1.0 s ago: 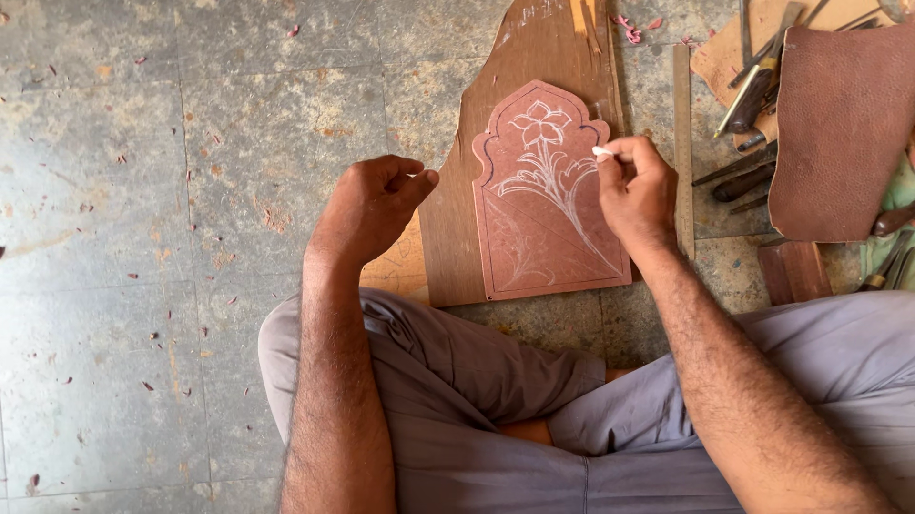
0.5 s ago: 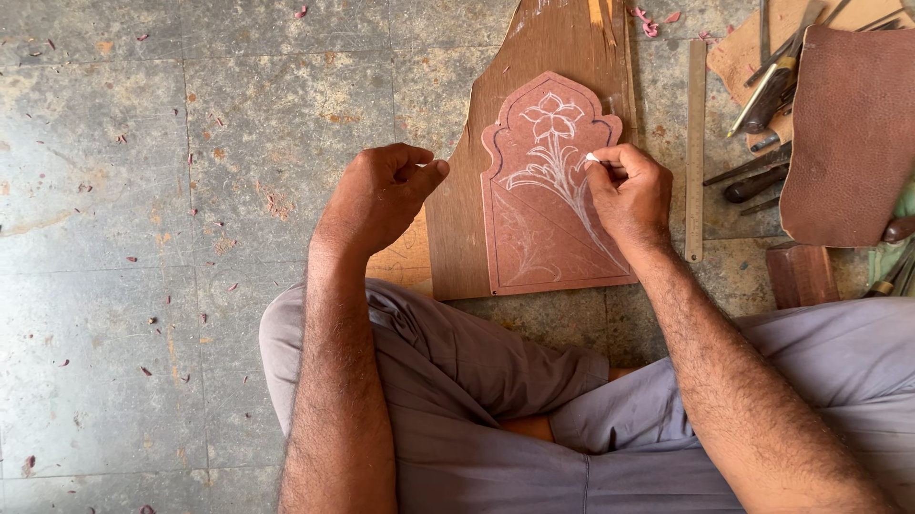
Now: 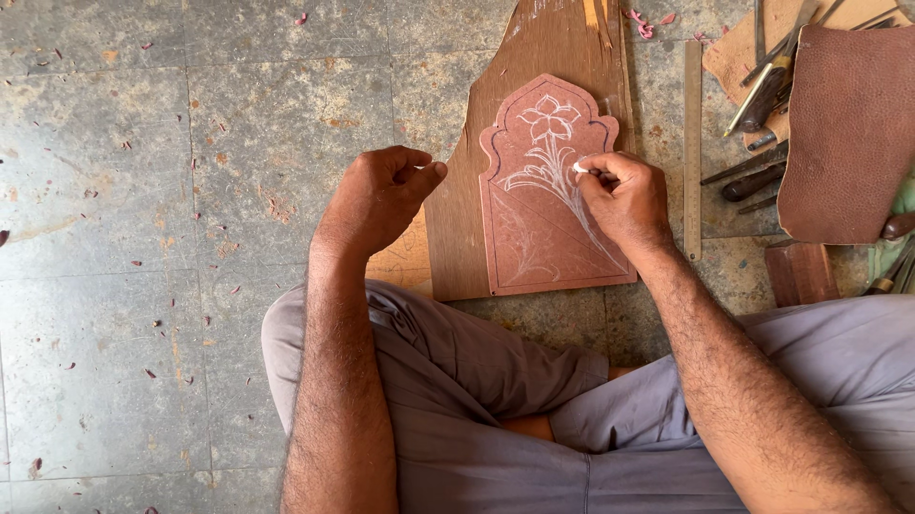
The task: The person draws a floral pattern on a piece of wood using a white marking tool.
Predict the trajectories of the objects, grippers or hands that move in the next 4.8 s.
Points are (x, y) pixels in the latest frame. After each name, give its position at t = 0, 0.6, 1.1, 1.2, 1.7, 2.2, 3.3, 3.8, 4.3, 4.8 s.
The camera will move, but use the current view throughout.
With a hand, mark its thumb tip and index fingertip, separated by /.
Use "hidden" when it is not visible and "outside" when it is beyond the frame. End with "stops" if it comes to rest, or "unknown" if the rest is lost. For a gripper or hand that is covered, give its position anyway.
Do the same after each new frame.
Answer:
small white chalk piece: (579, 168) (669, 132) (742, 112) (755, 112) (631, 171) (567, 194) (553, 196) (541, 201) (554, 199) (579, 211)
left hand: (440, 169)/(424, 164) (435, 164)/(419, 161) (431, 176)/(417, 181) (456, 204)/(439, 199) (557, 326)/(529, 312) (384, 152)/(378, 156) (410, 160)/(401, 166) stops
right hand: (585, 176)/(583, 171) (668, 138)/(673, 130) (741, 119)/(755, 111) (751, 120)/(769, 109) (632, 178)/(633, 168) (569, 201)/(571, 190) (560, 203)/(562, 193) (546, 207)/(546, 198) (563, 207)/(561, 198) (585, 218)/(588, 213)

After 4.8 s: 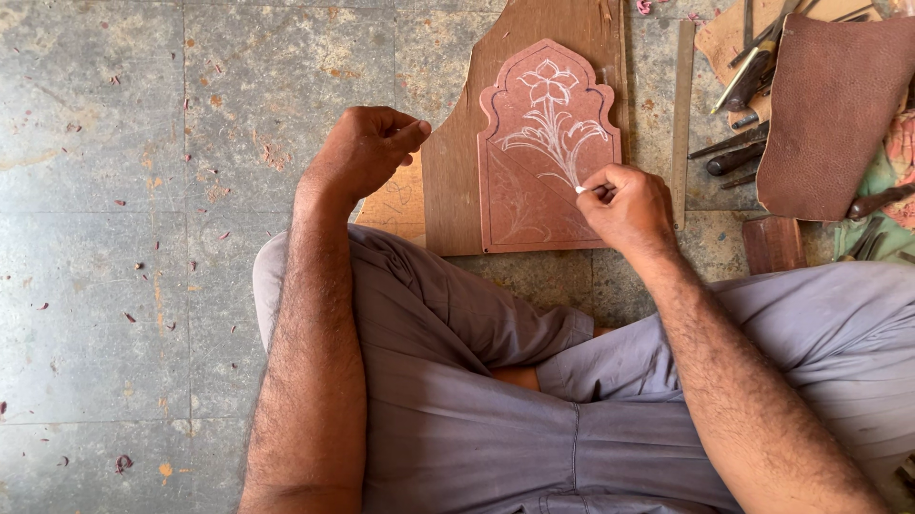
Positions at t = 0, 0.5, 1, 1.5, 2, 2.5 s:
small white chalk piece: (580, 190) (543, 176) (545, 169) (555, 170) (559, 169) (582, 188)
right hand: (586, 196)/(589, 192) (547, 180)/(549, 175) (554, 177)/(554, 167) (561, 180)/(562, 172) (567, 176)/(566, 169) (587, 197)/(589, 191)

